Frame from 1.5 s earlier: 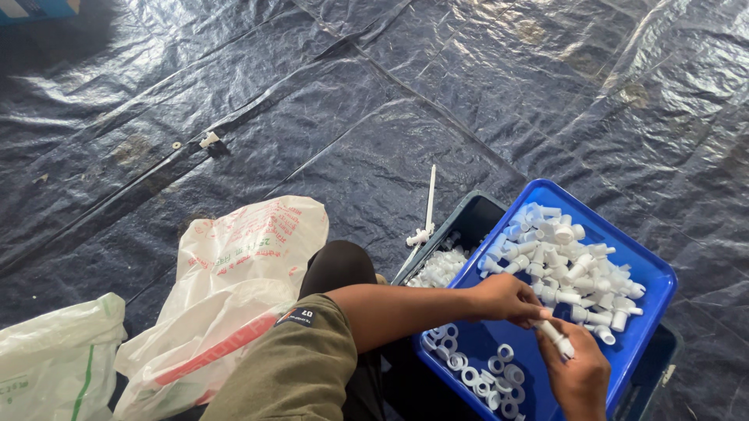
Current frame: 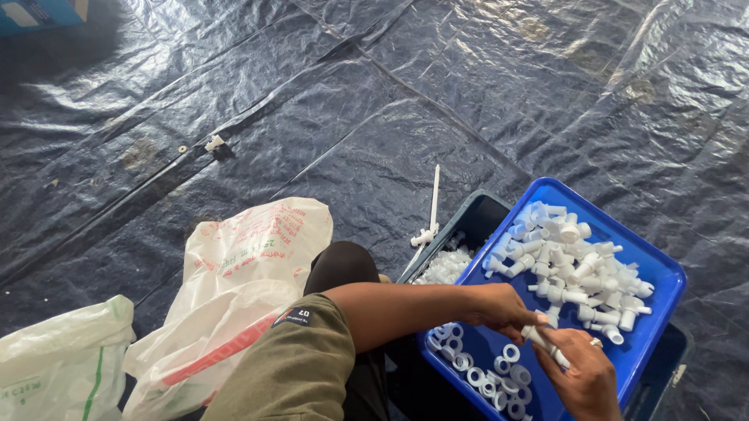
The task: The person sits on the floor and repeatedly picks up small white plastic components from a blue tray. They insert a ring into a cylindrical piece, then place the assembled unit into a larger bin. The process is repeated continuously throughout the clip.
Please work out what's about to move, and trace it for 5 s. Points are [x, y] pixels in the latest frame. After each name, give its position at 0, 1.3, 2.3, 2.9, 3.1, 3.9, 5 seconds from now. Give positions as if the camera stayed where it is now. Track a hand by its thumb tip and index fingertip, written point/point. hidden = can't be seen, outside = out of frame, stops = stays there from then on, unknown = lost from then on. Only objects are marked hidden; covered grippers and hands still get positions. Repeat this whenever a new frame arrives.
white plastic tap body: [548, 346] [558, 345] [563, 337] [558, 347] [549, 344] [553, 332] [553, 336]
white plastic ring nut: [529, 333] [545, 330] [545, 318] [554, 333] [547, 330] [547, 314] [542, 323]
left hand: [545, 321]/[525, 337] [541, 343]/[557, 332] [543, 336]/[549, 312] [560, 328]/[553, 318] [562, 313]/[556, 310] [560, 289]/[555, 301] [548, 316]/[546, 311]
right hand: [536, 347]/[543, 328] [561, 340]/[552, 335] [558, 343]/[572, 332] [572, 339]/[564, 344] [564, 337]/[559, 341] [566, 337]/[562, 336] [551, 346]/[562, 338]

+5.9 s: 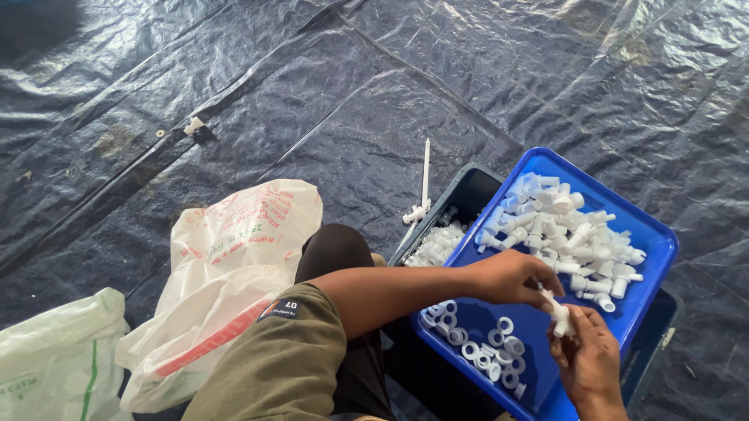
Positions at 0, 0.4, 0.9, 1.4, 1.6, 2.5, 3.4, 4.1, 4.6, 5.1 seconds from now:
white plastic tap body: [561, 318] [558, 309] [569, 316] [571, 306] [565, 307] hidden [566, 290] hidden hidden hidden
white plastic ring nut: [554, 308] [549, 290] hidden hidden hidden hidden hidden hidden hidden hidden
left hand: [550, 310]/[558, 289] [555, 306]/[564, 286] [561, 302]/[564, 295] [556, 308]/[568, 287] [553, 311]/[573, 290] [559, 315]/[565, 304] [550, 268]/[570, 264] [465, 240]/[464, 239] [518, 256]/[526, 247] [487, 293]/[495, 286]
right hand: [571, 310]/[562, 307] [570, 315]/[565, 306] [571, 310]/[579, 297] [581, 289]/[569, 280] [570, 292]/[562, 282] [578, 257]/[579, 251] [581, 295]/[572, 274] [537, 303]/[561, 283] [549, 298]/[571, 276] [566, 263]/[585, 237]

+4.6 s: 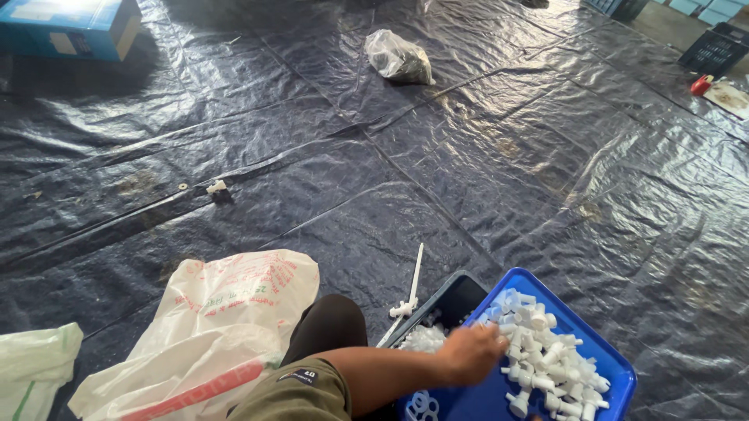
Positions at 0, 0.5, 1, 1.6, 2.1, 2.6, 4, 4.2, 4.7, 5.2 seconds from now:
white plastic tap body: [518, 403] [518, 403] [518, 403] [518, 403] [535, 414] [535, 409] outside outside stops
left hand: [489, 357]/[496, 350] [455, 396]/[463, 390] [448, 416]/[456, 410] [448, 414]/[452, 414] [457, 405]/[460, 401] [521, 392]/[524, 393] [530, 399]/[505, 412] [527, 409]/[512, 406] [526, 410]/[534, 406] [519, 418]/[532, 406]
right hand: [513, 410]/[534, 388] [530, 374]/[546, 350] outside/[534, 402] outside/[520, 406] [523, 416]/[536, 394] [521, 409]/[534, 394] [511, 418]/[524, 408] [515, 419]/[527, 413] outside/[536, 420] [533, 420]/[532, 419]

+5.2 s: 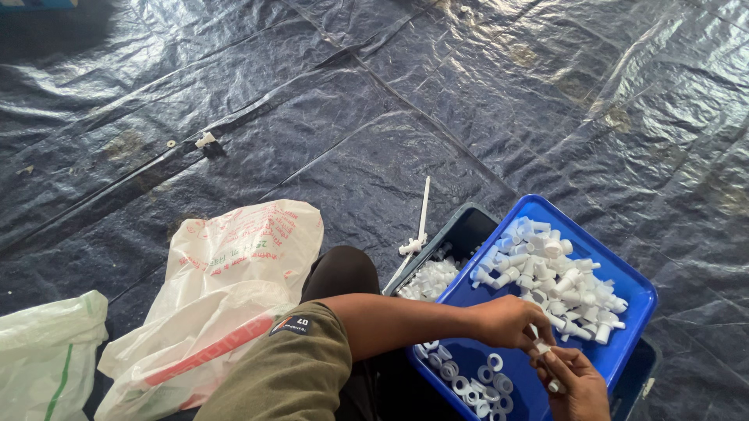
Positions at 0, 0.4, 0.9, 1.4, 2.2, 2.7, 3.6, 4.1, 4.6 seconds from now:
left hand: [534, 357]/[548, 344] [544, 354]/[559, 340] [534, 351]/[544, 340] [543, 346]/[538, 332] [556, 330]/[548, 322] [547, 336]/[539, 330] [542, 342]/[544, 335] [548, 346]/[543, 338] [546, 331]/[535, 335]
right hand: [550, 355]/[549, 354] [556, 350]/[560, 351] [548, 352]/[550, 346] [547, 352]/[548, 347] [551, 350]/[560, 350] [557, 352]/[564, 351] [546, 353]/[557, 350] [556, 350]/[562, 347] [534, 351]/[561, 339]

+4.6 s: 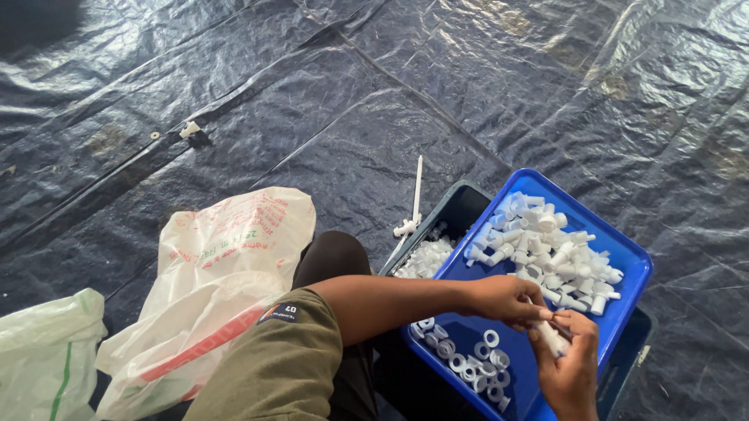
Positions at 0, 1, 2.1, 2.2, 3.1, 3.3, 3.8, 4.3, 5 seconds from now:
white plastic tap body: [552, 339] [553, 332] [541, 331] [541, 331] [543, 328] [542, 329] [541, 322] [552, 337] [542, 331]
white plastic ring nut: hidden [542, 321] [533, 321] [533, 321] [533, 318] [531, 319] [527, 313] [548, 325] [537, 318]
left hand: [546, 311]/[535, 316] [541, 314]/[533, 309] [540, 313]/[519, 314] [540, 313]/[517, 314] [543, 307]/[523, 316] [541, 307]/[522, 319] [541, 299]/[525, 312] [537, 329]/[551, 315] [534, 323]/[543, 311]
right hand: [533, 332]/[560, 319] [542, 336]/[559, 327] [528, 333]/[547, 326] [527, 334]/[545, 327] [530, 332]/[547, 324] [529, 334]/[545, 325] [533, 332]/[547, 326] [565, 338]/[562, 333] [545, 340]/[553, 334]

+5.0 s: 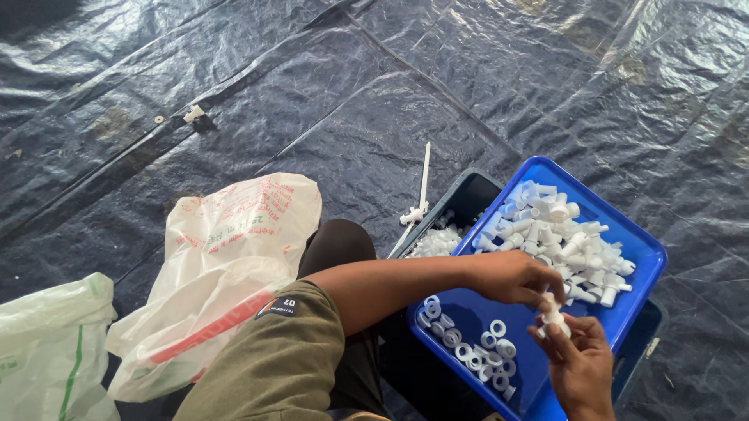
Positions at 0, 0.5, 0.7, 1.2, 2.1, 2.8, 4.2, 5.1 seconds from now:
white plastic tap body: [552, 319] [537, 320] [544, 325] [552, 336] [523, 261] hidden hidden hidden
white plastic ring nut: [548, 305] [535, 308] [538, 311] [547, 325] hidden hidden hidden hidden
white plastic tap body: hidden hidden hidden hidden [537, 304] [537, 304] [542, 313] [556, 323]
white plastic ring nut: hidden hidden hidden hidden hidden hidden [527, 295] [541, 306]
left hand: [545, 311]/[555, 298] [526, 318]/[543, 302] [534, 324]/[546, 303] [546, 306]/[559, 306] [521, 274]/[521, 250] [463, 273]/[470, 271] [528, 287]/[531, 283] [540, 322]/[552, 303]
right hand: [555, 328]/[563, 321] [551, 337]/[550, 335] [550, 334]/[554, 329] [568, 337]/[566, 334] [550, 327]/[556, 314] [526, 331]/[538, 306] [535, 324]/[538, 298] [565, 321]/[553, 315]

